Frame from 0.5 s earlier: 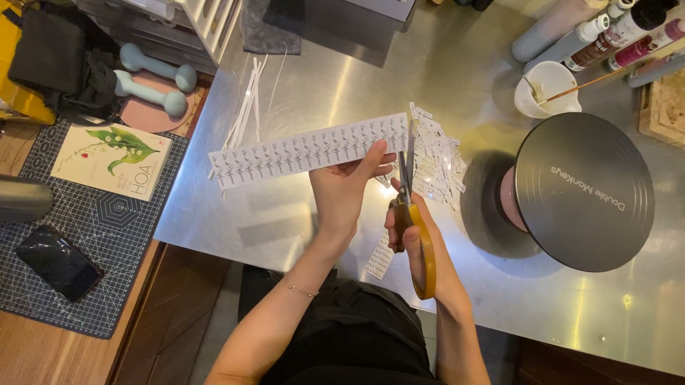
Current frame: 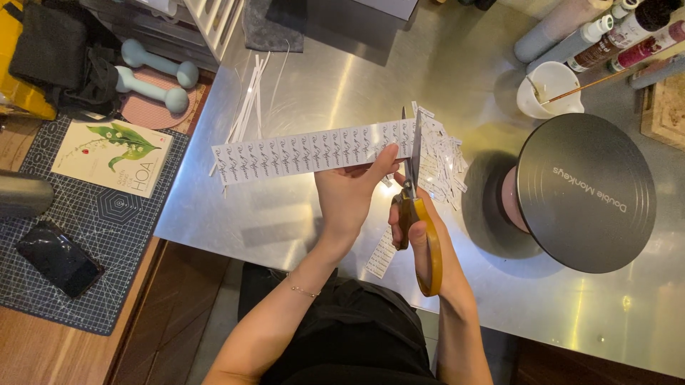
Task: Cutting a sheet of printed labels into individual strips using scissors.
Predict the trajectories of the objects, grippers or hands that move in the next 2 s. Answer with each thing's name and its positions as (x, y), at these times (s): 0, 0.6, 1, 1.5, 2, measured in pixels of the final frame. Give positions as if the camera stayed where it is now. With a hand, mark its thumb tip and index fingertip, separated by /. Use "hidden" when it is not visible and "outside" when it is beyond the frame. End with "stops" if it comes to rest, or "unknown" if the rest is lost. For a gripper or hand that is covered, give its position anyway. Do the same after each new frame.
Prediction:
left hand: (393, 151)/(392, 150) (392, 152)/(388, 145) (391, 149)/(390, 144) (370, 140)/(375, 137) (390, 147)/(389, 148)
right hand: (419, 224)/(398, 177) (411, 213)/(393, 184) (402, 211)/(392, 190) (411, 230)/(393, 181) (416, 226)/(397, 176)

